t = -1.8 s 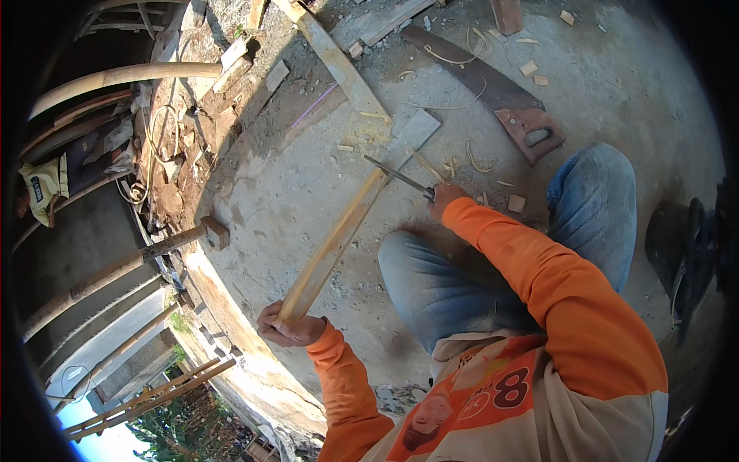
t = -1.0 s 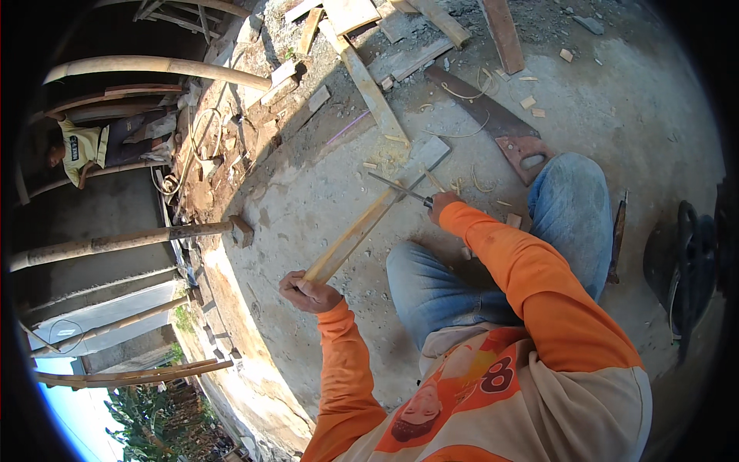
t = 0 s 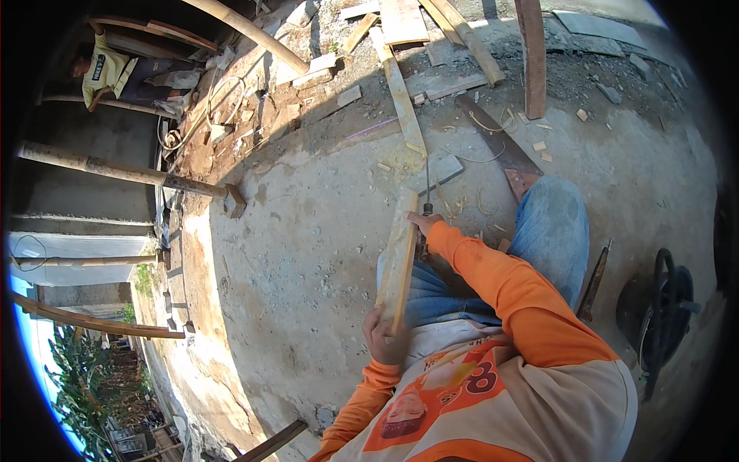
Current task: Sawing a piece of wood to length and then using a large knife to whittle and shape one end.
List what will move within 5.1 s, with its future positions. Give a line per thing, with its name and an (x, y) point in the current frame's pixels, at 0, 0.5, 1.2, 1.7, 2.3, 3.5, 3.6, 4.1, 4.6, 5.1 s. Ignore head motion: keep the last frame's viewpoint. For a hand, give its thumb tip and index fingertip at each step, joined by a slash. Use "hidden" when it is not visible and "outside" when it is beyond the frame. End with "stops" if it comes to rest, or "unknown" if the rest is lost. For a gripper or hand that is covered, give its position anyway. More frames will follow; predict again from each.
short pale wooden plank: (397, 260) (376, 256) (407, 264) (409, 270) (409, 271) (406, 283) (405, 284) (359, 292) (348, 290) (353, 294)
large knife (machete): (427, 196) (389, 186) (409, 225) (412, 234) (428, 220) (399, 194) (400, 182) (434, 85) (323, 271) (333, 267)
left hand: (400, 323)/(384, 314) (390, 217)/(354, 192) (434, 234)/(408, 195) (442, 241)/(412, 207) (441, 235)/(415, 205) (427, 230)/(401, 207) (425, 228)/(400, 206) (368, 276)/(340, 244) (340, 257)/(334, 226) (349, 270)/(345, 234)
right hand: (406, 211)/(414, 225) (380, 243)/(401, 222) (465, 214)/(471, 201) (470, 219)/(462, 204) (475, 188)/(472, 179) (449, 176)/(441, 165) (447, 167)/(443, 155) (475, 111)/(490, 106) (376, 257)/(375, 244) (376, 230)/(375, 221)

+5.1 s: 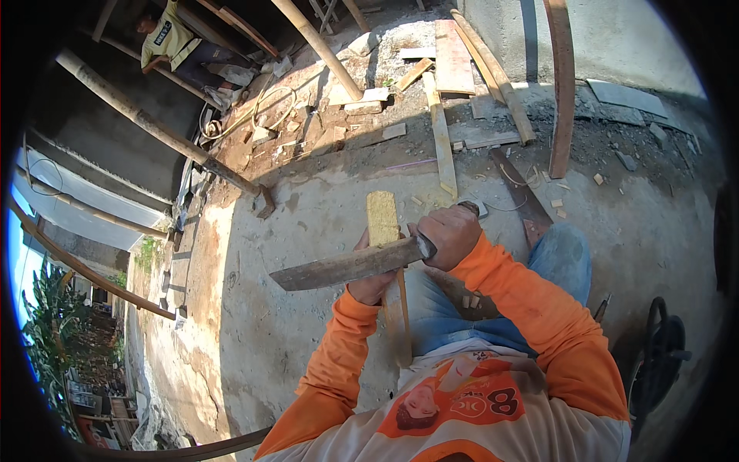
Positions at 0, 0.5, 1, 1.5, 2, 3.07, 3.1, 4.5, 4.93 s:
short pale wooden plank: (393, 283) (401, 271) (399, 279) (391, 290) (398, 284) (377, 278) (376, 278) (409, 288) (360, 203)
large knife (machete): (378, 259) (367, 239) (370, 263) (471, 121) (369, 230) (360, 147) (367, 142) (553, 296) (505, 213)
left hand: (398, 258)/(395, 232) (387, 255)/(400, 226) (390, 253)/(398, 231) (371, 303)/(397, 251) (367, 272)/(397, 234) (326, 241)/(374, 224) (325, 239)/(372, 223) (384, 240)/(393, 246) (350, 197)/(342, 194)
right hand: (421, 234)/(424, 225) (421, 239)/(428, 219) (415, 253)/(418, 232) (481, 152)/(492, 155) (421, 214)/(419, 203) (360, 193)/(379, 201) (370, 189)/(386, 198) (569, 320)/(575, 312) (509, 251)/(515, 253)

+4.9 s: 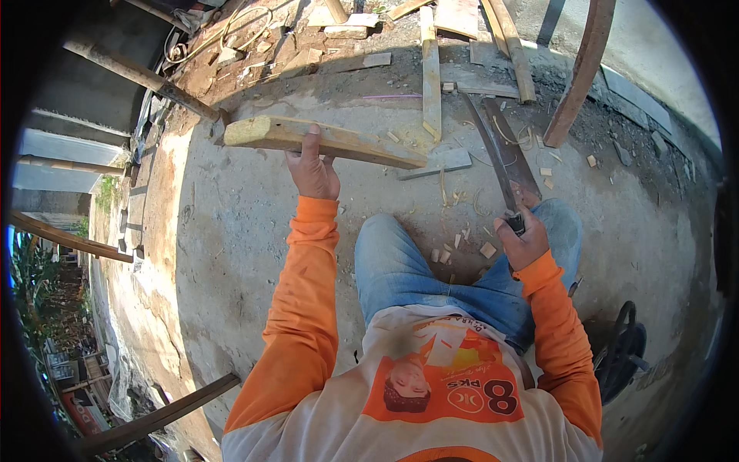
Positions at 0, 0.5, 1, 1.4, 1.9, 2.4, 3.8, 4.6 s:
short pale wooden plank: (327, 141) (368, 178) (374, 182) (364, 182) (363, 179) (361, 180) (383, 201) (380, 162)
large knife (machete): (500, 177) (403, 175) (358, 203) (347, 205) (363, 199) (394, 186) (453, 164) (566, 350)
left hand: (315, 133)/(306, 128) (356, 184)/(328, 170) (320, 186)/(319, 183) (305, 186)/(304, 192) (299, 183)/(301, 192) (296, 181)/(300, 191) (347, 226)/(341, 210) (332, 135)/(336, 131)
right hand: (499, 222)/(504, 224) (420, 208)/(430, 204) (381, 230)/(391, 219) (380, 227)/(389, 216) (392, 221)/(397, 214) (411, 212)/(417, 206) (446, 186)/(448, 195) (552, 366)/(554, 374)

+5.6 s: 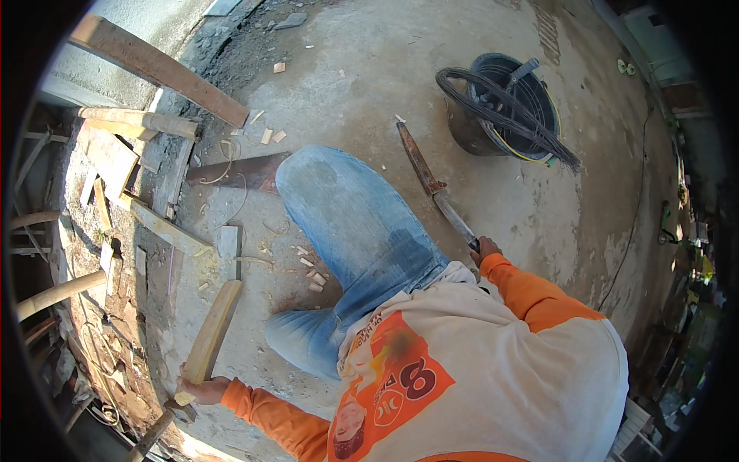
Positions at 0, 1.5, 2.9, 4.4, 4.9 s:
short pale wooden plank: (210, 338) (212, 335) (200, 305) hidden hidden
large knife (machete): (460, 224) (396, 107) (530, 43) hidden hidden
brown wooden knife sheath: (418, 159) (375, 24) outside hidden hidden
left hand: (180, 380)/(181, 369) (186, 382)/(186, 376) (163, 314)/(162, 321) unknown
right hand: (470, 251)/(480, 245) (395, 142)/(409, 137) (512, 45)/(516, 51) outside unknown

